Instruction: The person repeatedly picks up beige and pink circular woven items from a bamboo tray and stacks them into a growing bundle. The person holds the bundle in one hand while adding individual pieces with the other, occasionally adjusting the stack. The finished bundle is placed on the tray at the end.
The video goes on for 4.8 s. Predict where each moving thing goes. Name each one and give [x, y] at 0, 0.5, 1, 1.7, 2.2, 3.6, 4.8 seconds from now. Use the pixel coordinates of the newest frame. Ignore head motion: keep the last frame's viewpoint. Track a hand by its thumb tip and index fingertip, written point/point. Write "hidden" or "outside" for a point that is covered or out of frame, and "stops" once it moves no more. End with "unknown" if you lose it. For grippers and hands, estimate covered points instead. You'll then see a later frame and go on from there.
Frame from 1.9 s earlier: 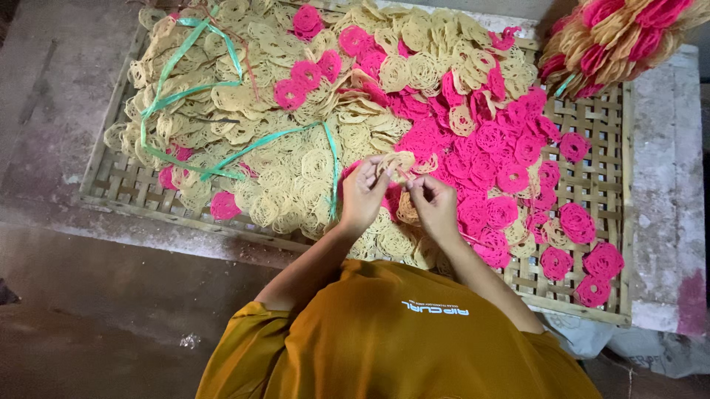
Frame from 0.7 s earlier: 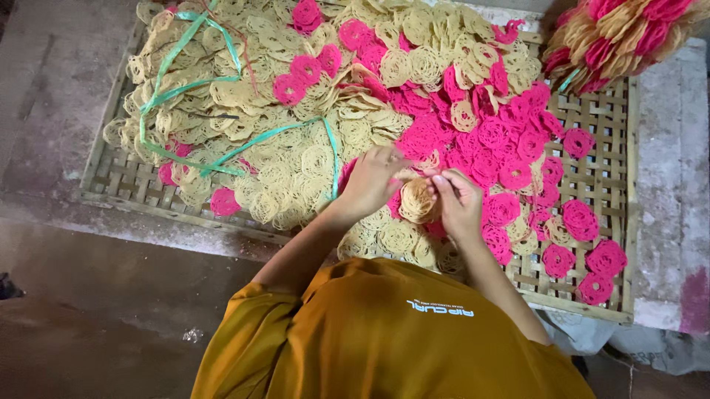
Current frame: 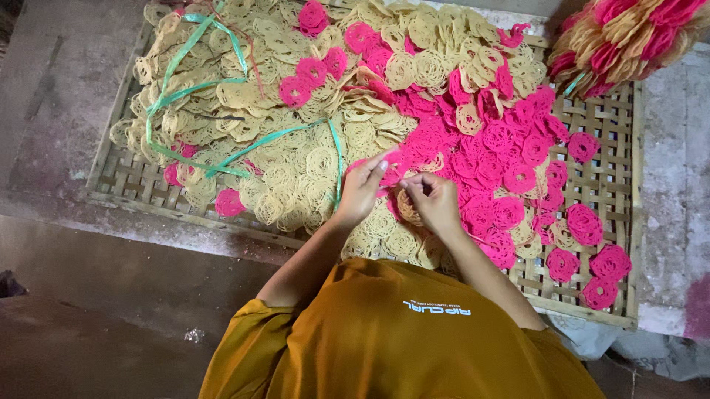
pink lacy disc: [390, 170] [408, 188] [410, 199] hidden hidden hidden hidden
pink lacy disc: hidden hidden [378, 180] [388, 173] [405, 185] hidden hidden
pink lacy disc: hidden hidden hidden hidden hidden [376, 165] [401, 182]
left hand: [382, 165]/[393, 150] [401, 176]/[420, 165] [364, 192]/[371, 156] [388, 193]/[391, 145] [385, 190]/[391, 137] [360, 158]/[367, 153] [397, 178]/[402, 157]
right hand: [404, 182]/[403, 183] [441, 182]/[433, 173] [432, 179]/[425, 174] [401, 185]/[401, 190] [411, 185]/[410, 184] [403, 185]/[398, 186] [407, 184]/[404, 179]

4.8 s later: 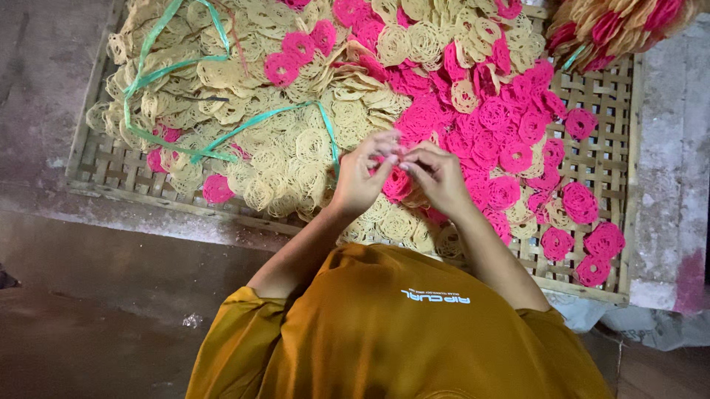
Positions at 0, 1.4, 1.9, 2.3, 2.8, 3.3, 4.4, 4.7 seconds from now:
beige lacy disc: hidden [365, 152] [391, 154] [394, 186] hidden hidden hidden hidden
left hand: [392, 160]/[396, 138] [351, 144]/[364, 139] [381, 161]/[389, 141] [394, 153]/[408, 127] [348, 105]/[350, 95] [364, 137]/[374, 128] [357, 137]/[347, 119] [352, 126]/[346, 125]
right hand: [402, 165]/[399, 161] [386, 163]/[384, 164] [393, 161]/[389, 159] [398, 166]/[392, 162] [404, 163]/[398, 155] [390, 160]/[388, 167] [405, 163]/[400, 158] [394, 161]/[391, 162]

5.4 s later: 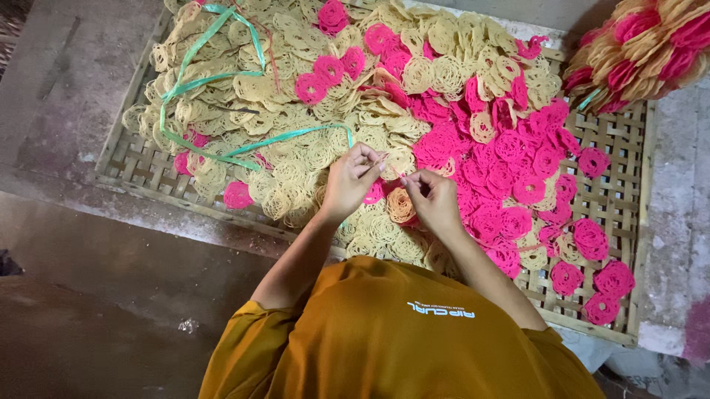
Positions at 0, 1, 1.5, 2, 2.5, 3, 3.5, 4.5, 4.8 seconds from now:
beige lacy disc: [397, 163] [401, 201] hidden hidden hidden hidden hidden hidden hidden
beige lacy disc: hidden hidden hidden [396, 159] [402, 169] [403, 198] hidden hidden hidden
beige lacy disc: hidden hidden hidden hidden hidden hidden [397, 155] [415, 180] [410, 184]
left hand: [382, 166]/[376, 164] [405, 169]/[417, 163] [358, 141]/[360, 127] [380, 164]/[388, 152] [392, 167]/[408, 163] [386, 164]/[408, 148] [387, 149]/[392, 144] [406, 179]/[411, 173] [408, 178]/[411, 170]
right hand: [405, 180]/[406, 183] [413, 185]/[409, 180] [412, 188]/[405, 189] [408, 178]/[406, 184] [407, 180]/[403, 179] [422, 178]/[412, 178] [415, 182]/[414, 188] stops

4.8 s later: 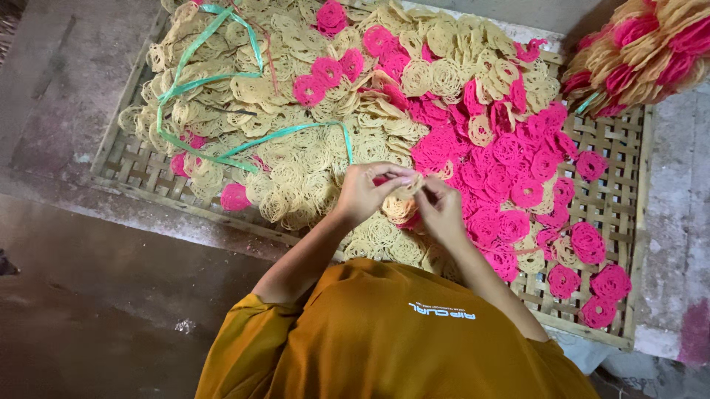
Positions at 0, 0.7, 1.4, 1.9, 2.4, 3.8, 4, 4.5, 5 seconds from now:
small strung stack of beige and pink discs: [399, 207] [400, 203] [399, 203] [399, 202] [400, 203] [400, 205] [399, 201] [413, 197] [393, 204]
beige lacy disc: hidden hidden [399, 165] [402, 183] hidden hidden hidden hidden hidden
beige lacy disc: hidden hidden hidden hidden hidden [411, 169] [398, 190] [413, 195] hidden
pink lacy disc: hidden hidden hidden hidden hidden hidden hidden [385, 187] [381, 165]
left hand: [406, 180]/[410, 173] [397, 146]/[396, 141] [392, 178]/[392, 175] [402, 171]/[400, 155] [397, 165]/[393, 150] [399, 177]/[406, 165] [398, 167]/[406, 162] [370, 198]/[377, 172] [373, 162]/[380, 147]
right hand: [415, 189]/[407, 184] [423, 183]/[417, 182] [409, 180]/[404, 181] [424, 183]/[420, 171] [426, 183]/[421, 181] [409, 172]/[402, 177] [416, 177]/[411, 173] [439, 180]/[433, 174] [398, 183]/[395, 188]

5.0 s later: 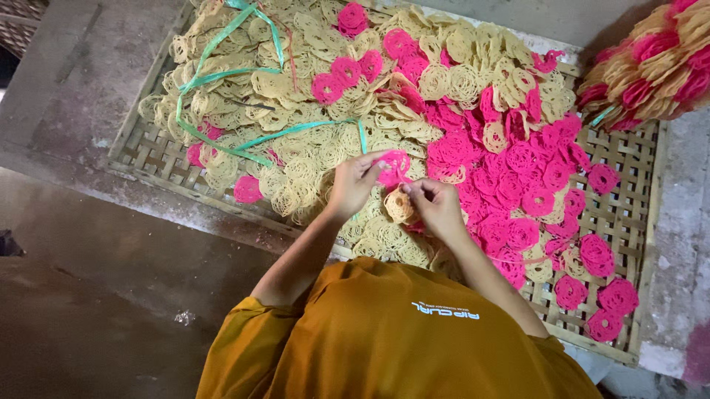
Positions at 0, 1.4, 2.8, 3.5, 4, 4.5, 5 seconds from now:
pink lacy disc: [392, 167] [417, 199] hidden hidden hidden hidden hidden
pink lacy disc: hidden hidden hidden [402, 137] [388, 165] [384, 162] [385, 159]
left hand: [384, 164]/[392, 150] [392, 190]/[391, 176] [426, 158]/[438, 140] [394, 131]/[398, 120] [386, 178]/[386, 166] [386, 172]/[382, 160] [389, 166]/[386, 156]
right hand: [407, 186]/[403, 191] [438, 193]/[432, 194] [412, 195]/[404, 192] [419, 189]/[411, 190] [417, 189]/[411, 189] [412, 187]/[406, 187] [411, 186]/[405, 186]

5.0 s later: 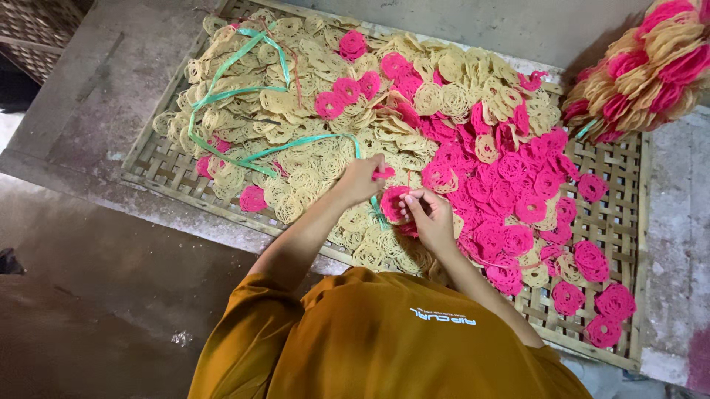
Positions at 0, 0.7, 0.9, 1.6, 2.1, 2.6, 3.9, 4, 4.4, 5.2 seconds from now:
small strung stack of beige and pink discs: [396, 205] [389, 206] [389, 207] [399, 218] [423, 221] [552, 233] [522, 223] [535, 231] [540, 246] [543, 233]
pink lacy disc: [383, 172] [381, 163] [389, 169] [377, 202] [406, 204] [528, 219] hidden hidden hidden hidden
left hand: [387, 179]/[384, 169] [371, 156]/[377, 146] [381, 165]/[393, 153] [368, 185]/[377, 177] [404, 170]/[407, 175] [526, 178]/[526, 179] [501, 80]/[490, 52] [505, 66]/[490, 42] [488, 82]/[473, 63] [434, 132]/[432, 123]
right hand: [408, 196]/[403, 197] [399, 196]/[394, 199] [396, 191]/[392, 196] [466, 266]/[473, 257] [482, 248]/[484, 247] [616, 243]/[614, 246] [511, 234]/[502, 231] [512, 241]/[501, 238] [512, 242]/[506, 236] [498, 237]/[490, 232]

